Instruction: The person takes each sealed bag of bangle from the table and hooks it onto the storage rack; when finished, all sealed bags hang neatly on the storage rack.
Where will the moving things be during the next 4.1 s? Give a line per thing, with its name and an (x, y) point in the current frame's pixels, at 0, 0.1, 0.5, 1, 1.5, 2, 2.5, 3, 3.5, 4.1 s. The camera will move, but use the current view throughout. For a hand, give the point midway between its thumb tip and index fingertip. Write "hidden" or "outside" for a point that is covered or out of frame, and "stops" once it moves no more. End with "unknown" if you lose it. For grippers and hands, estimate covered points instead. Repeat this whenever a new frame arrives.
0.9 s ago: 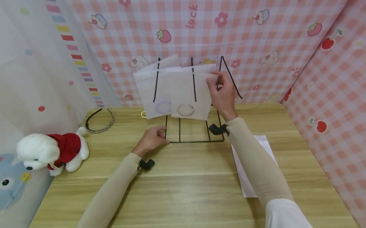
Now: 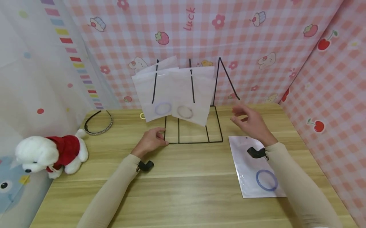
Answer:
sealed bag with blue bangle: (257, 166) (257, 166) (257, 166) (257, 166) (258, 165) (257, 163) (250, 159) (245, 151) (239, 137) (237, 124)
right hand: (228, 113) (233, 116) (246, 124) (251, 137) (252, 141) (254, 139) (252, 135) (253, 127) (252, 120) (251, 103)

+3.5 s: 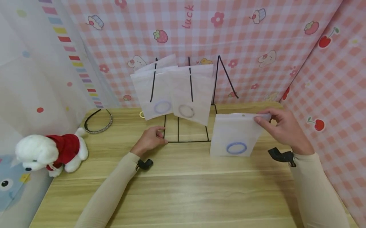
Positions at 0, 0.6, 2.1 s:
sealed bag with blue bangle: (237, 136) (235, 123) (221, 97)
right hand: (252, 119) (250, 102) (234, 79)

